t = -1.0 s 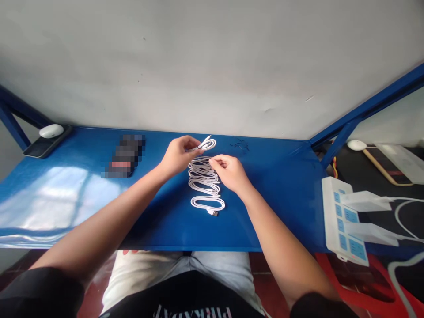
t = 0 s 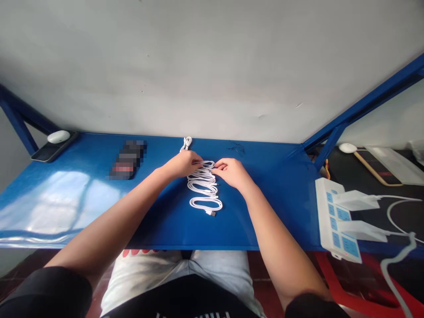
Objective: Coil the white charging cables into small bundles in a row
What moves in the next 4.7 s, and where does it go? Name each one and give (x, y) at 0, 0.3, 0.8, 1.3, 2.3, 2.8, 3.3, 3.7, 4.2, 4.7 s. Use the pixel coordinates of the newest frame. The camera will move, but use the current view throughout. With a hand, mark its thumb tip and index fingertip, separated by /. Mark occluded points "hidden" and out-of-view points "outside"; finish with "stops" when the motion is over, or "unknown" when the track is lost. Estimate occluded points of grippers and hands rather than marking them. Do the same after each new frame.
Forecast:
white charging cable: (205, 166) (206, 163) (204, 160) (214, 157) (206, 155) (206, 153) (199, 158) (198, 152) (192, 150) (196, 161)
left hand: (204, 167)/(203, 167) (203, 166)/(205, 164) (207, 157)/(205, 156) (216, 159)/(214, 155) (195, 157)/(201, 158) (199, 154)/(197, 156) (187, 148)/(185, 157) (146, 146)/(147, 147) (93, 139)/(97, 143) (125, 150)/(129, 150)
right hand: (212, 170)/(214, 169) (213, 165)/(214, 168) (210, 162)/(212, 167) (216, 159)/(218, 156) (224, 155)/(228, 151) (225, 156)/(229, 151) (236, 150)/(239, 146) (283, 143)/(288, 138) (318, 149)/(327, 145) (320, 145)/(330, 141)

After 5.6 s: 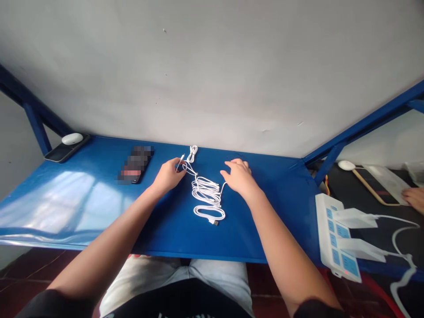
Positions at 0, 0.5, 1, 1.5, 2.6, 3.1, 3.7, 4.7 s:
white charging cable: (191, 170) (194, 164) (213, 169) (211, 156) (218, 165) (255, 112) (253, 136) (223, 184)
left hand: (187, 171)/(185, 166) (191, 167)/(186, 164) (198, 157)/(195, 159) (184, 152)/(185, 151) (239, 133)/(232, 132) (203, 135)/(195, 139) (184, 153)/(181, 153) (175, 201)/(170, 200)
right hand: (223, 171)/(224, 165) (194, 161)/(191, 156) (230, 149)/(233, 153) (249, 149)/(252, 149) (219, 146)/(216, 143) (350, 86)/(341, 90) (325, 128)/(319, 132) (268, 198)/(267, 196)

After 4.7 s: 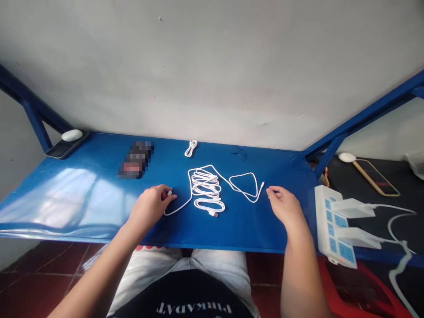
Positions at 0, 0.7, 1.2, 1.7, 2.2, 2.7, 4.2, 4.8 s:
white charging cable: (222, 178) (222, 171) (211, 157) (196, 156) (191, 171) (198, 165) (180, 154) (181, 157)
left hand: (175, 195)/(170, 194) (177, 144)/(179, 146) (183, 147)/(186, 151) (187, 150)/(187, 154) (186, 145)/(193, 155) (197, 153)/(199, 163) (183, 146)/(186, 149) (174, 143)/(182, 150)
right hand: (267, 190)/(266, 189) (252, 178)/(250, 177) unknown

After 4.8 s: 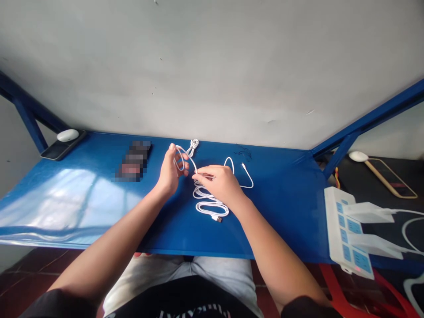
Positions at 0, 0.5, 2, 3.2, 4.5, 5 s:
white charging cable: (182, 158) (182, 158) (168, 159) (191, 161) (183, 173) (193, 167)
left hand: (174, 143)/(183, 150) (184, 147)/(188, 153) (176, 144)/(178, 159) (201, 160)/(201, 170) (183, 147)/(191, 162) (202, 163)/(198, 180)
right hand: (194, 176)/(193, 177) (198, 170)/(198, 171) (190, 180)/(194, 186) (209, 160)/(207, 158) (198, 183)/(194, 189) (200, 167)/(207, 167)

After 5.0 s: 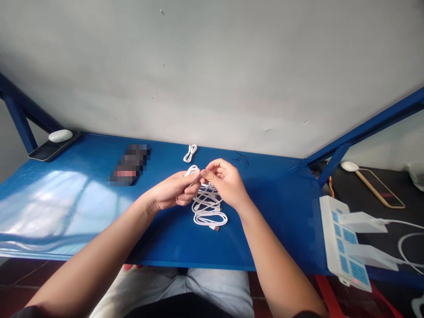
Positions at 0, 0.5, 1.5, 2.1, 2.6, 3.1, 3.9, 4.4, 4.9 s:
white charging cable: (192, 173) (191, 173) (187, 170) (178, 168) (174, 167) (175, 169) stops
left hand: (201, 169)/(197, 186) (201, 168)/(203, 167) (195, 163)/(197, 164) (186, 154)/(184, 152) (179, 153)/(178, 148) (183, 157)/(178, 150) (187, 156)/(187, 160) (189, 158)/(186, 155) (175, 148)/(181, 155)
right hand: (199, 173)/(206, 173) (204, 166)/(207, 168) (198, 173)/(197, 174) (187, 190)/(186, 186) (195, 178)/(195, 174) (180, 191)/(178, 190) (186, 184)/(184, 188) (201, 168)/(202, 171) (196, 170)/(197, 173)

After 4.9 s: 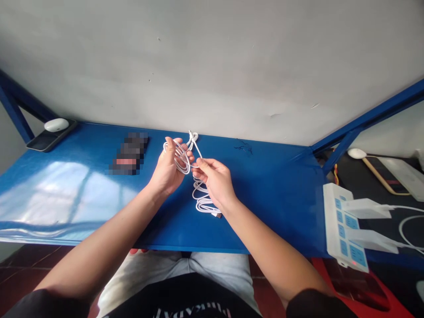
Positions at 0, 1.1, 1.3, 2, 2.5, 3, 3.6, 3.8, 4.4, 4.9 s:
white charging cable: (179, 156) (182, 160) (182, 158) (203, 157) (199, 159) (203, 156) (207, 152) (208, 155) (204, 156) (202, 157)
left hand: (174, 134)/(181, 143) (193, 146)/(191, 151) (195, 149)/(191, 152) (204, 162)/(210, 155) (204, 157)/(204, 153) (206, 161)/(211, 157) (207, 165)/(211, 157) (206, 167)/(212, 158) (197, 161)/(201, 159) (194, 159)/(200, 156)
right hand: (197, 158)/(198, 161) (190, 166)/(191, 169) (189, 166)/(192, 170) (201, 163)/(197, 164) (199, 164)/(197, 167) (203, 160)/(203, 162) (206, 155)/(205, 151) (209, 155)/(206, 154) (208, 155)/(204, 153) (206, 158)/(203, 155)

